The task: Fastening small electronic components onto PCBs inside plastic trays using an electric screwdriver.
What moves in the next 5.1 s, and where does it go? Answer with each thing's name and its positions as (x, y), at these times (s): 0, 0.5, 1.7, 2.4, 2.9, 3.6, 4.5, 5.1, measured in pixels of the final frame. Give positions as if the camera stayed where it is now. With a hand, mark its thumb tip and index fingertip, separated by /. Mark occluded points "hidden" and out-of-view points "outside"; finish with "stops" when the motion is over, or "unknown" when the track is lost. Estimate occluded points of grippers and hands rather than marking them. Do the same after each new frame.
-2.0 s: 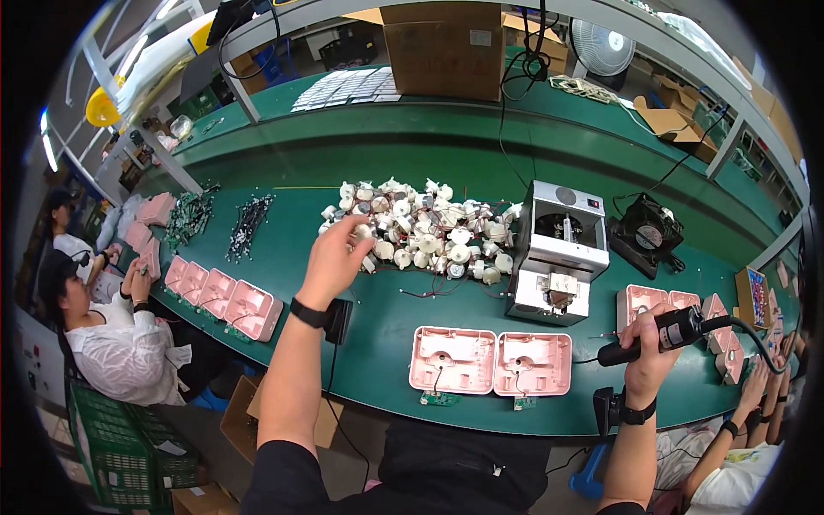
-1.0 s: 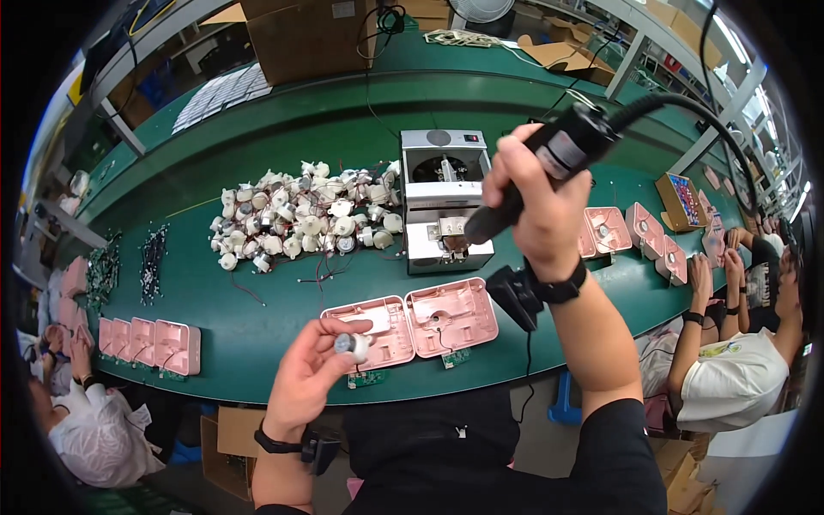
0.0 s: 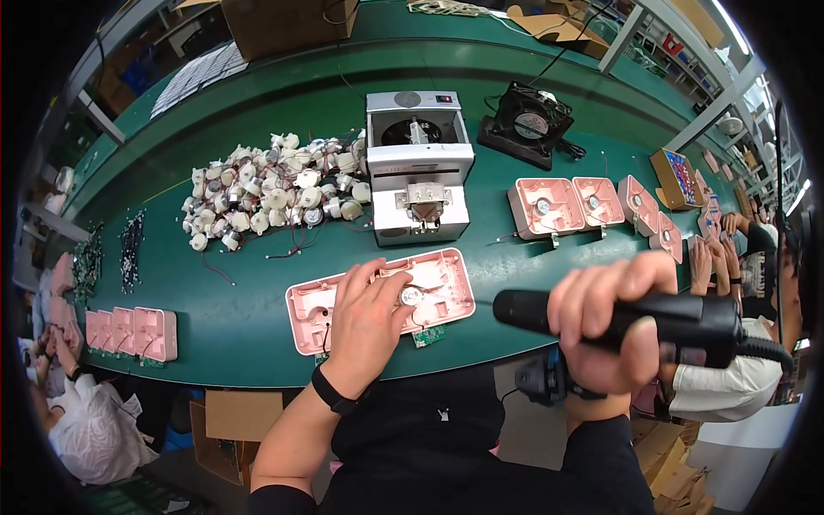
black electric screwdriver: (624, 323) (524, 264) (506, 129) (454, 268) (485, 259) (559, 181) (619, 350) (611, 357)
small white and silver motor: (412, 296) (411, 296) (459, 285) stops
small white and silver motor: hidden hidden hidden hidden hidden hidden (234, 221) (198, 255)
left hand: (407, 308)/(408, 283) (410, 307)/(410, 285) (408, 349)/(384, 271) (410, 338)/(390, 276) (414, 339)/(399, 275) (418, 342)/(402, 273) (233, 229)/(235, 213) (196, 255)/(201, 238)
right hand: (631, 333)/(642, 277) (471, 258)/(487, 236) (462, 114)/(467, 107) (392, 277)/(413, 247) (434, 258)/(448, 232) (538, 145)/(536, 145) (619, 358)/(617, 314) (606, 372)/(605, 319)

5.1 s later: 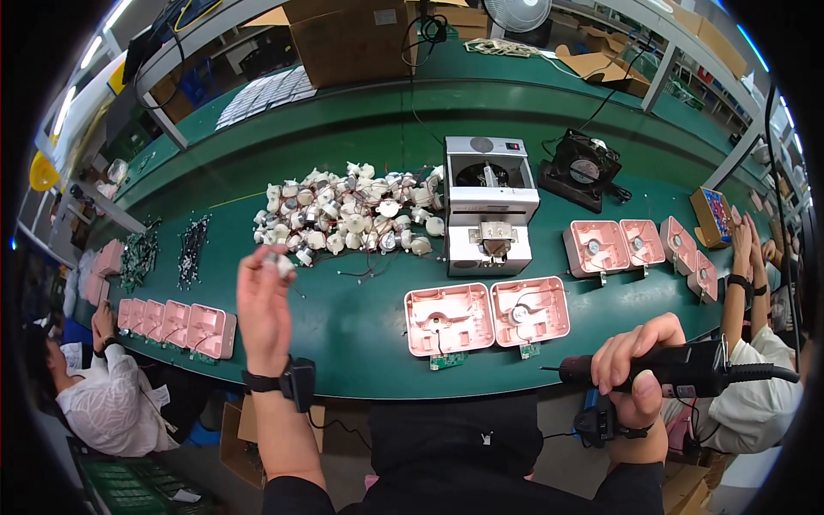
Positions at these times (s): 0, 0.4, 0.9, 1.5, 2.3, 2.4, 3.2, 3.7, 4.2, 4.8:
black electric screwdriver: (648, 370) (636, 368) (636, 369) (638, 370) (510, 291) (500, 296) (558, 176) (468, 291) (458, 290) (604, 309)
small white and silver motor: (279, 264) (329, 300) (357, 313) (439, 333) (450, 325) (452, 326) (609, 312) stops
left hand: (278, 263)/(283, 249) (325, 298)/(330, 284) (363, 324)/(365, 300) (433, 338)/(445, 319) (442, 335)/(441, 303) (443, 334)/(441, 303) (446, 335)/(418, 287) (449, 330)/(423, 285) (450, 336)/(425, 288) (427, 354)/(403, 316)
right hand: (643, 379)/(644, 340) (628, 378)/(627, 340) (629, 380)/(627, 342) (633, 386)/(632, 345) (458, 295)/(476, 273) (445, 299)/(464, 277) (529, 157)/(534, 156) (411, 305)/(427, 272) (400, 302)/(413, 274) (579, 324)/(596, 311)

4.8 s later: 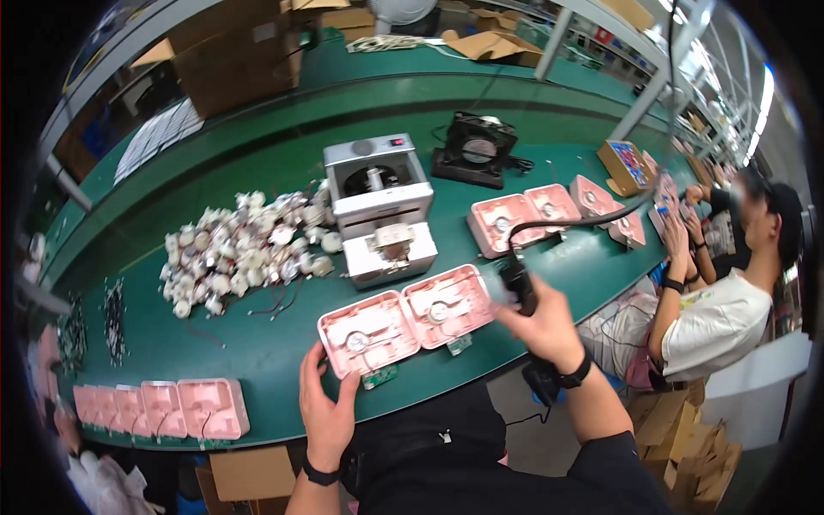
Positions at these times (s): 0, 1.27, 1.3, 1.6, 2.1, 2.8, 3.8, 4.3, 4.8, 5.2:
black electric screwdriver: (518, 286) (621, 319) (619, 318) (550, 319) (482, 285) (504, 264) (498, 266) (495, 267) (490, 267) (488, 260)
pink plastic tray with PCB: (448, 305) (573, 265) stops
pink plastic tray with PCB: (368, 333) (533, 286) stops
pink plastic tray with PCB: (212, 408) (212, 408) (212, 408) (212, 408) (253, 395) (400, 332) stops
pink plastic tray with PCB: (162, 409) (162, 409) (162, 409) (162, 409) (191, 409) (318, 354) stops
small white and silver motor: hidden hidden hidden hidden hidden hidden (182, 321) (128, 321) (250, 357) (365, 359)
left hand: (354, 376)/(319, 345) (456, 354)/(430, 314) (436, 360)/(410, 319) (201, 403)/(179, 395) (225, 408)/(219, 409) (329, 352)/(317, 349) (188, 324)/(177, 315) (127, 313)/(139, 301) (250, 360)/(229, 319) (372, 370)/(355, 313)
right hand: (496, 308)/(510, 290) (606, 289)/(607, 284) (613, 296)/(613, 288) (530, 327)/(528, 312) (452, 277)/(462, 265) (488, 245)/(493, 238) unknown

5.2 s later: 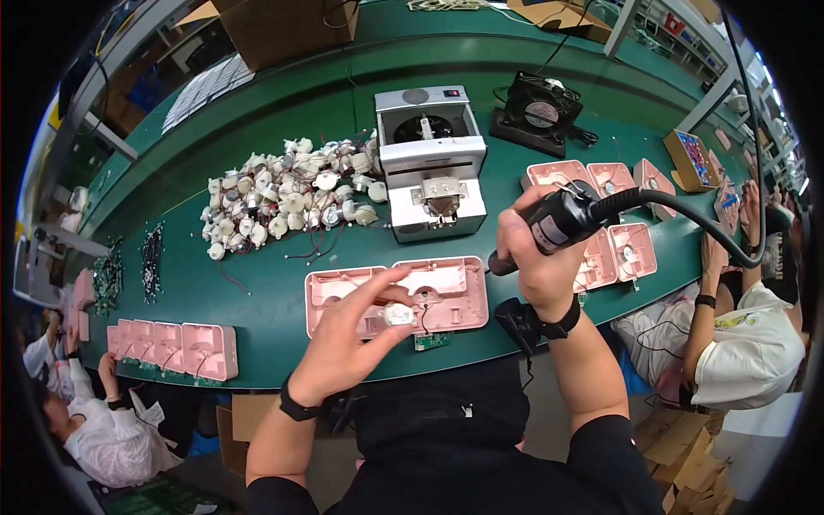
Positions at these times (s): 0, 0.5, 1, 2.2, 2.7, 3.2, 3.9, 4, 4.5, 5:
black electric screwdriver: (547, 225) (556, 230) (570, 156) (511, 232) (506, 125) (491, 255) (492, 251) (523, 257) (632, 277) (541, 137)
small white and silver motor: (398, 314) (433, 301) (431, 292) (425, 285) (442, 291) stops
left hand: (403, 328)/(395, 263) (424, 312)/(438, 267) (434, 303)/(442, 261) (442, 298)/(441, 253) (440, 327)/(430, 253) (435, 327)/(429, 251) (438, 322)/(430, 250) (448, 319)/(443, 245) (350, 303)/(334, 257) (269, 248)/(265, 223)
right hand: (503, 221)/(519, 203) (513, 222)/(530, 206) (519, 130)/(524, 121) (447, 242)/(462, 223) (466, 110)/(477, 103) (421, 262)/(439, 227) (444, 247)/(459, 222) (489, 241)/(498, 213) (650, 259)/(644, 225) (501, 106)/(503, 102)

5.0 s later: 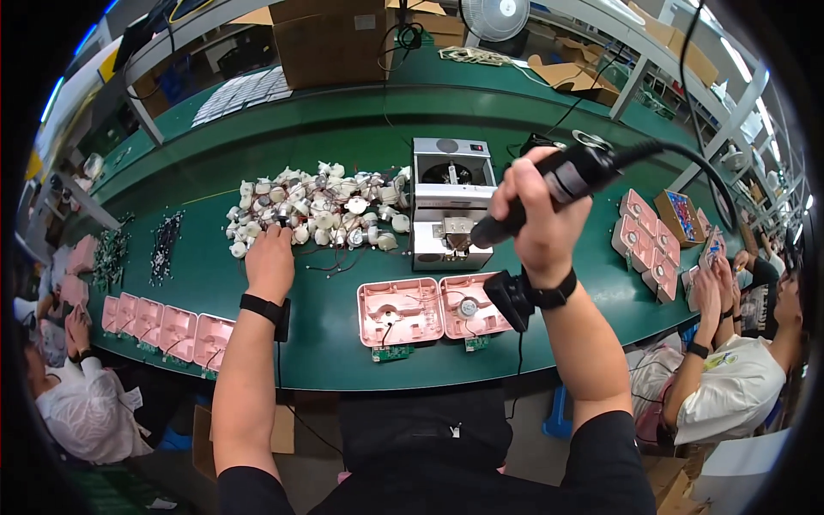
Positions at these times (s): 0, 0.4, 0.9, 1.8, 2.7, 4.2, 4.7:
black electric screwdriver: (547, 191) (551, 209) (592, 299) (576, 321) (582, 338) (432, 270) (444, 271)
small white and silver motor: hidden (275, 238) (262, 237) (306, 328) (372, 335) (411, 330) (409, 329)
left hand: (286, 258)/(287, 235) (279, 258)/(279, 254) (270, 238)/(262, 226) (313, 315)/(313, 301) (389, 341)/(382, 316) (394, 329)/(389, 299) (394, 331)/(389, 305)
right hand: (521, 164)/(523, 162) (523, 184)/(524, 187) (595, 290)/(588, 265) (575, 330)/(568, 297) (582, 349)/(577, 311) (380, 283)/(392, 257) (389, 281)/(402, 260)

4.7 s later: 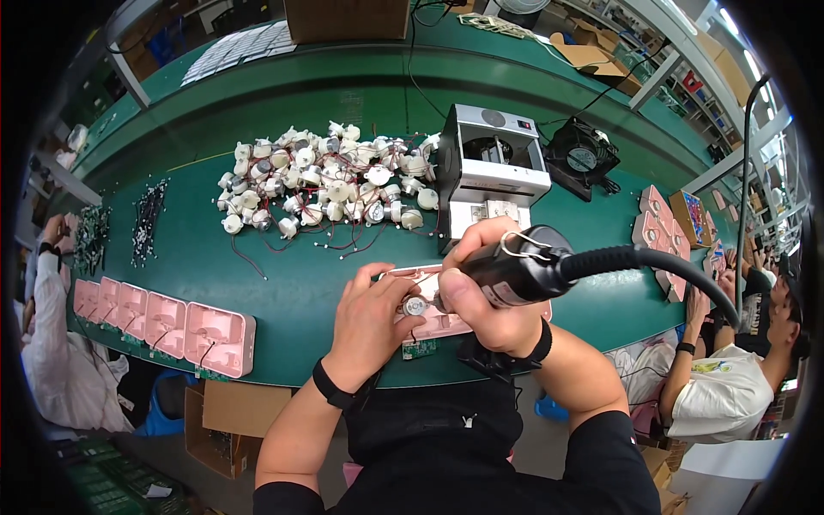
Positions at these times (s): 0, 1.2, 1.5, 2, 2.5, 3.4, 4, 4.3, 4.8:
black electric screwdriver: (509, 272) (612, 178) (603, 205) (509, 280) (488, 278) (599, 329) (645, 271) (642, 257) (613, 325)
pink plastic tray with PCB: (543, 309) (543, 309) (543, 309) (543, 309) (543, 309) (556, 296) (620, 251) (613, 228) (623, 228)
pink plastic tray with PCB: (425, 303) (425, 303) (425, 303) (425, 303) (449, 302) (491, 300) (578, 239) (581, 220) (578, 219)
small white and silver motor: (415, 306) (577, 224) stops
left hand: (416, 320)/(413, 292) (438, 321)/(432, 287) (439, 314)/(409, 265) (445, 316)/(418, 263) (446, 310)/(421, 261) (455, 348)/(445, 310) (564, 276)/(547, 235) (574, 264)/(566, 221) (216, 315)/(203, 306)
right hand: (440, 278)/(458, 253) (583, 149)/(583, 153) (565, 182)/(565, 183) (444, 291)/(466, 254) (423, 291)/(442, 260) (581, 328)/(588, 318) (632, 267)/(630, 270) (634, 242)/(643, 225) (606, 320)/(598, 309)

